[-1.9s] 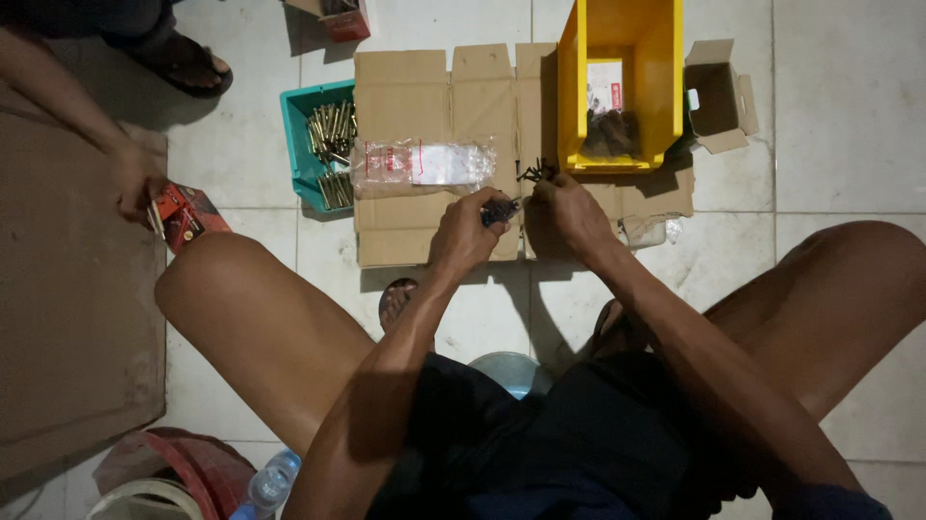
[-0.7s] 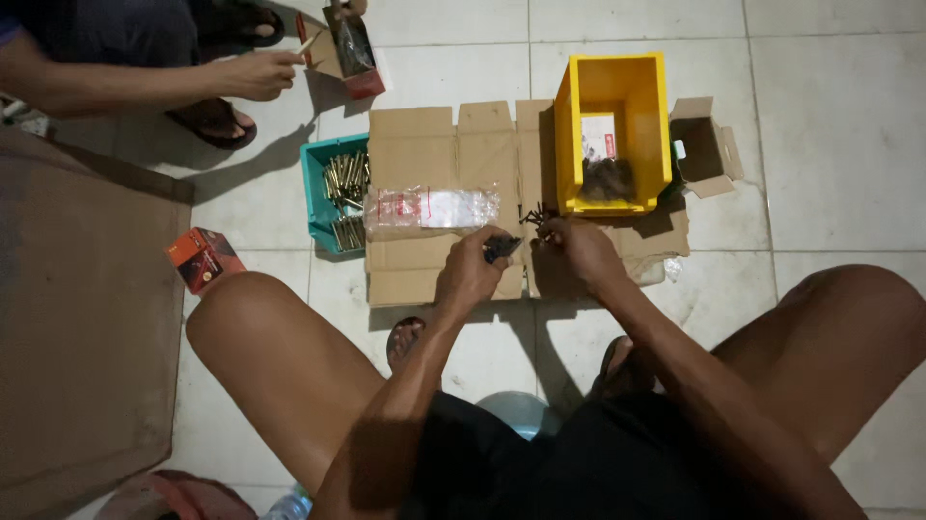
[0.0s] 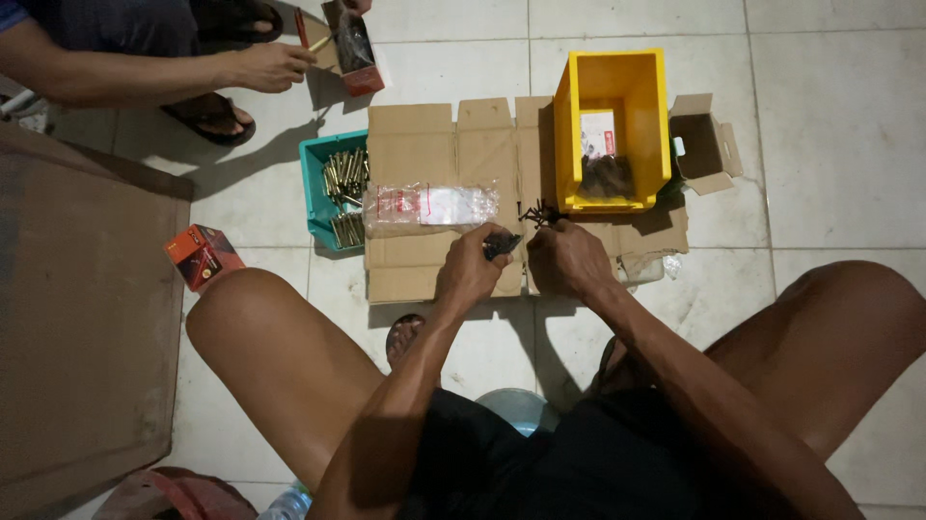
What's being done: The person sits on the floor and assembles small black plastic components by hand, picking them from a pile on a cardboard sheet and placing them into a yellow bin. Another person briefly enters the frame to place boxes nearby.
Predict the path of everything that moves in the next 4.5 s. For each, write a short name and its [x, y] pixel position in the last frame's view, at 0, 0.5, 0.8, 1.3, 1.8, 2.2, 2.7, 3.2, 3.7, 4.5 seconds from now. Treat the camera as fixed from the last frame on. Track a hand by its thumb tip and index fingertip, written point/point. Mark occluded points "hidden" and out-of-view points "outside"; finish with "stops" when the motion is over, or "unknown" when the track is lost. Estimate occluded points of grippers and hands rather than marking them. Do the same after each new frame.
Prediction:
right hand: [545, 246]/[531, 244] [546, 251]/[538, 247] [540, 232]/[545, 232] [540, 231]/[532, 226] [559, 242]/[547, 236] [547, 239]/[544, 238] [556, 246]/[544, 233] [556, 247]/[548, 240] [549, 247]/[549, 234] [537, 232]/[531, 225]

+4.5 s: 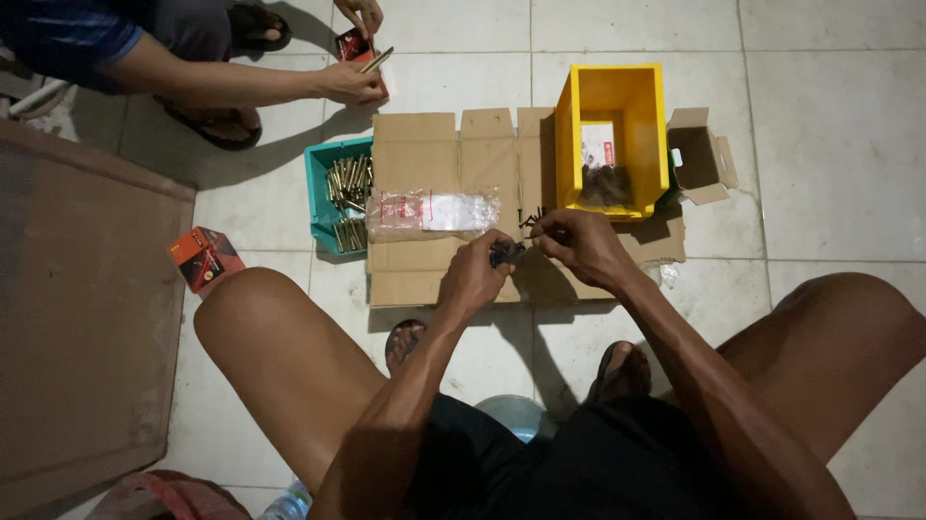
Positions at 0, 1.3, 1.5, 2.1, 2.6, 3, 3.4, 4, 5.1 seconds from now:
small clear bag of black screws: [506, 253] [510, 239] [511, 245] [524, 255] [595, 180] [597, 185] [592, 165] stops
small clear plastic bag: hidden hidden hidden hidden hidden hidden hidden [492, 221] [497, 239]
left hand: [510, 267]/[512, 247] [530, 258]/[514, 224] [529, 261]/[514, 223] [539, 279]/[519, 231] [488, 257]/[487, 249] [477, 260]/[478, 252] [478, 258]/[477, 254] [462, 263]/[458, 258] [473, 246]/[474, 251]
right hand: [537, 240]/[532, 233] [543, 253]/[541, 243] [540, 256]/[537, 250] [537, 249]/[534, 238] [606, 176]/[618, 173] [594, 202]/[597, 198] [578, 193]/[579, 185] [490, 225]/[491, 218] [515, 216]/[514, 215]

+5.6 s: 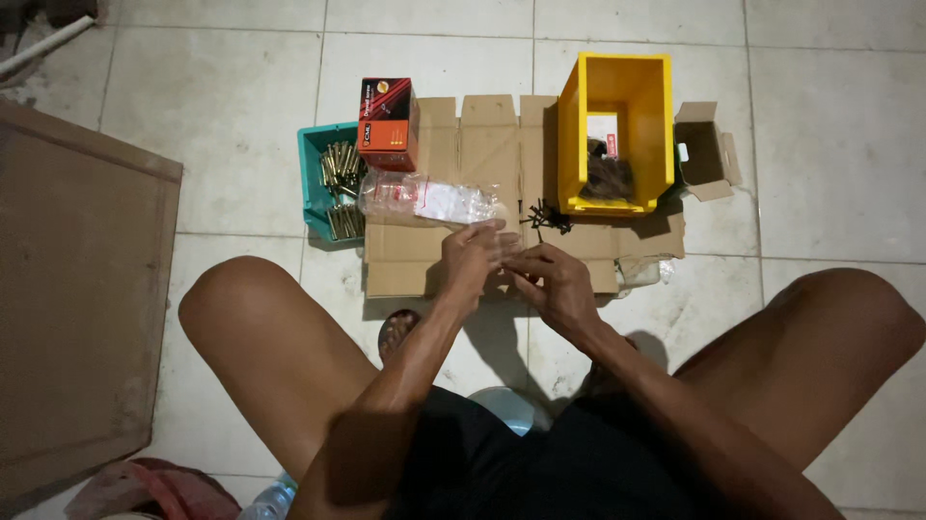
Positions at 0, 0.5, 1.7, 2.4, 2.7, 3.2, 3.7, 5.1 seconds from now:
left hand: [498, 226]/[505, 223] [489, 223]/[488, 222] [489, 232]/[489, 226] [494, 233]/[492, 228] [493, 232]/[499, 225] [499, 223]/[501, 221] [502, 228]/[493, 233] [521, 246]/[518, 231]
right hand: [513, 273]/[502, 262] [541, 258]/[541, 252] [532, 258]/[535, 257] [534, 241]/[533, 237] [540, 236]/[537, 234] [515, 259]/[509, 258] [514, 258]/[510, 256] [533, 223]/[531, 207]

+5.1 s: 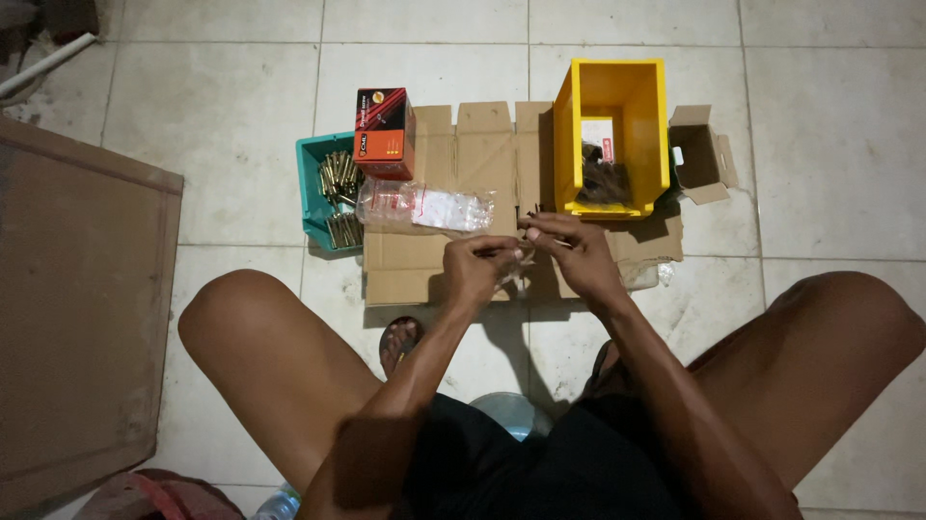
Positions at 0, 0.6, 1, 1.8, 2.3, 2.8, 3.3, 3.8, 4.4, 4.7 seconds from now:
small clear plastic bag: [517, 259] [519, 259] [506, 252] [492, 253] [491, 253] [506, 247] [509, 246] stops
left hand: [517, 254]/[514, 238] [524, 249]/[517, 236] [517, 240]/[513, 232] [497, 231]/[499, 223] [495, 233]/[495, 226] [505, 236]/[503, 227] [511, 238]/[507, 226] [518, 239]/[513, 229] stops
right hand: [527, 231]/[525, 215] [539, 221]/[532, 206] [552, 243]/[544, 233] [520, 264]/[514, 255] [525, 255]/[523, 245] [539, 217]/[532, 207] [537, 223]/[535, 213] [541, 226]/[530, 221] [544, 222]/[531, 208] [541, 228]/[536, 208]

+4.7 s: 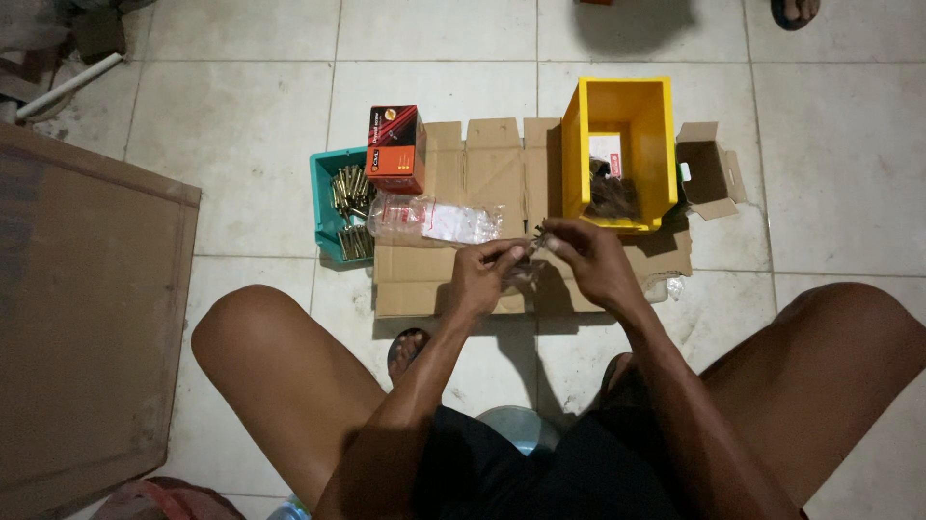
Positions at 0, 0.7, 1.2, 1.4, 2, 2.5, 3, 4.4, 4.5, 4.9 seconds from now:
small clear plastic bag: [524, 264] [498, 236] [496, 242] [499, 250] [493, 251] [492, 259] [505, 261] [510, 263] stops
left hand: [526, 247]/[526, 242] [493, 225]/[496, 220] [482, 221]/[491, 215] [487, 226]/[496, 224] [483, 228]/[490, 224] [488, 235]/[491, 231] [507, 244]/[506, 238] [514, 245]/[516, 239] [515, 250]/[517, 242] [518, 252]/[520, 241]
right hand: [551, 242]/[546, 222] [556, 237]/[551, 230] [524, 285]/[513, 276] [512, 273]/[511, 273] [506, 258]/[502, 268] [522, 262]/[512, 257] [550, 230]/[542, 215] [545, 232]/[540, 223] [548, 227]/[545, 216] [533, 234]/[532, 222]

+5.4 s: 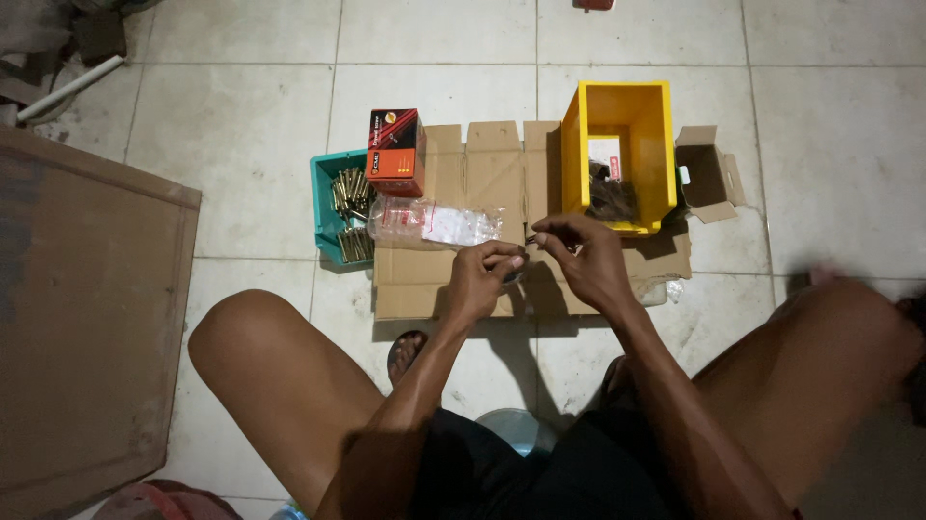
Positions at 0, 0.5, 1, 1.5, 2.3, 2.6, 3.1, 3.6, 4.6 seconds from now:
small clear plastic bag: [514, 267] [514, 266] [516, 265] [525, 265] [525, 260] [525, 262] [506, 250] [492, 243] [482, 256]
left hand: [520, 258]/[523, 247] [521, 261]/[522, 252] [523, 259]/[526, 251] [523, 259]/[528, 248] [511, 237]/[520, 235] [510, 238]/[521, 232] [492, 233]/[499, 229] [482, 224]/[489, 218] [479, 238]/[484, 235]
right hand: [537, 238]/[535, 226] [540, 234]/[536, 223] [537, 242]/[535, 230] [539, 247]/[532, 238] [534, 255]/[537, 221] [538, 242]/[539, 221] [559, 232]/[552, 225] [523, 257]/[533, 256] [526, 230]/[538, 233]

